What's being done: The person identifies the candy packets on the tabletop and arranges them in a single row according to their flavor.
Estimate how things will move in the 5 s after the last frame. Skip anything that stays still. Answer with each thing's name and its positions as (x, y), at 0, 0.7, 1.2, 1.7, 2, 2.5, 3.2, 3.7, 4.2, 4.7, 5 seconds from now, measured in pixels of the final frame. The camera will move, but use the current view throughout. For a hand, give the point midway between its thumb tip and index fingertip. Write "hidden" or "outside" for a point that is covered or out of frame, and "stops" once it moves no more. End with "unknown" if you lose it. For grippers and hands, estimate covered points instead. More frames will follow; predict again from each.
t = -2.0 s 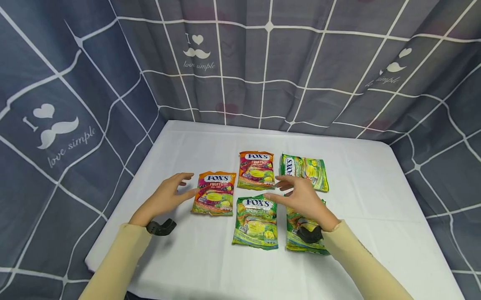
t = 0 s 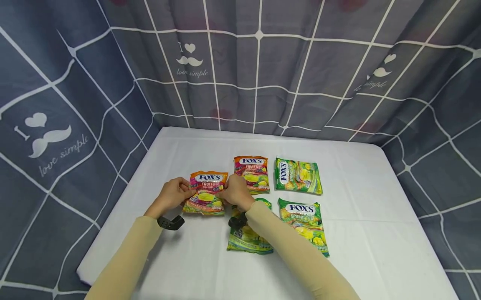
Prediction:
red Fox's Fruits candy packet: (206, 193) (188, 163) (177, 157) (175, 156) (175, 157) (176, 157) (183, 157) (172, 158) stops
left hand: (190, 191) (169, 159) (156, 154) (154, 156) (155, 157) (156, 157) (180, 143) (204, 144) (225, 163) (233, 173) (235, 180)
right hand: (217, 199) (197, 164) (184, 156) (182, 157) (182, 159) (183, 160) (194, 155) (210, 162) (235, 168) (263, 172) (263, 181)

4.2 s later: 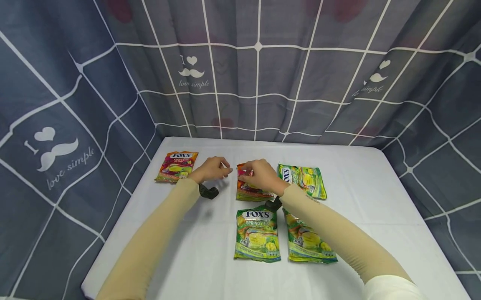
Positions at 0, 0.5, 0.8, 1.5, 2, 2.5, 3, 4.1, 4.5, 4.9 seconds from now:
red Fox's Fruits candy packet: (251, 183) (251, 183) (255, 181) (254, 182) (255, 181) (252, 180) (243, 174) (218, 163) (214, 162) (211, 164)
left hand: (229, 170) (237, 180) (239, 187) (239, 183) (239, 183) (236, 180) (227, 173) (201, 162) (196, 160) (193, 162)
right hand: (238, 175) (266, 178) (267, 187) (266, 188) (265, 189) (262, 188) (253, 181) (226, 168) (222, 168) (218, 169)

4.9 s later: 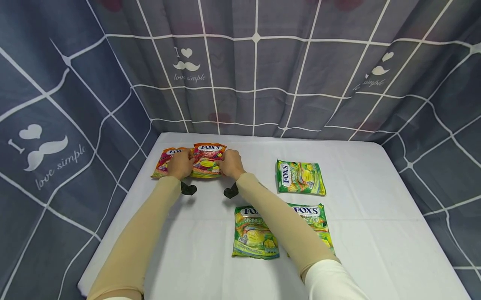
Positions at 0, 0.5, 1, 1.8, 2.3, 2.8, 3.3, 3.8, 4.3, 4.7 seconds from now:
left hand: (189, 159) (190, 160) (191, 162) (192, 163) (191, 161) (193, 160) (204, 160) (220, 168) (224, 184) (227, 202)
right hand: (215, 166) (215, 166) (216, 165) (218, 166) (219, 166) (219, 165) (225, 162) (235, 174) (253, 193) (265, 207)

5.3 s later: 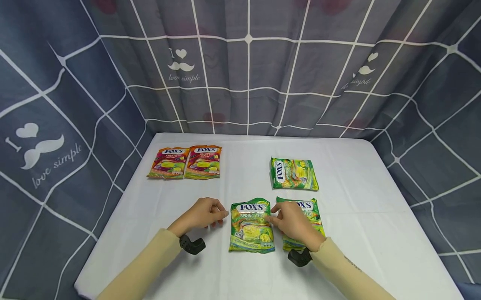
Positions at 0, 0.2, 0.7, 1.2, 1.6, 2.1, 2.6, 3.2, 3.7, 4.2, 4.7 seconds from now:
green Fox's Spring Tea candy packet: (251, 226) (251, 226) (251, 225) (251, 225) (251, 226) (251, 222) (249, 212) (245, 197) (244, 184) (243, 176) (244, 169)
left hand: (224, 217) (226, 222) (232, 225) (233, 225) (233, 225) (233, 221) (231, 209) (228, 194) (227, 183) (227, 174) (228, 167)
right hand: (267, 218) (266, 223) (265, 225) (265, 225) (265, 225) (265, 221) (263, 210) (260, 195) (258, 184) (256, 174) (256, 167)

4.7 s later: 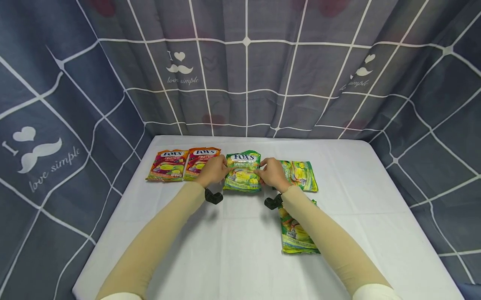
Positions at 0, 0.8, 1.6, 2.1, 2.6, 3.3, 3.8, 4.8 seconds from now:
left hand: (227, 169) (225, 162) (224, 162) (224, 162) (224, 163) (224, 162) (239, 163) (271, 175)
right hand: (255, 169) (252, 162) (250, 159) (251, 160) (251, 161) (251, 161) (259, 155) (310, 163)

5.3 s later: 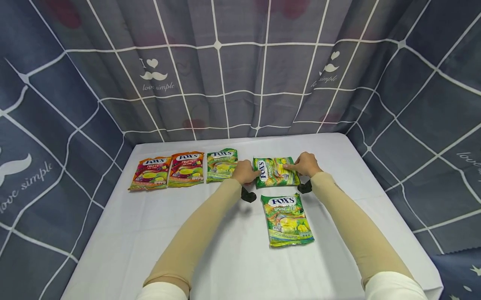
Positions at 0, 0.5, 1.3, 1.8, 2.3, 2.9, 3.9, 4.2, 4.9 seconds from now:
green Fox's Spring Tea candy packet: (276, 172) (276, 172) (276, 171) (272, 168) (269, 167) (265, 166) stops
left hand: (255, 176) (257, 175) (257, 173) (253, 167) (249, 160) (248, 154) (253, 149) stops
right hand: (289, 170) (290, 172) (289, 171) (286, 171) (280, 170) (272, 174) (265, 175) stops

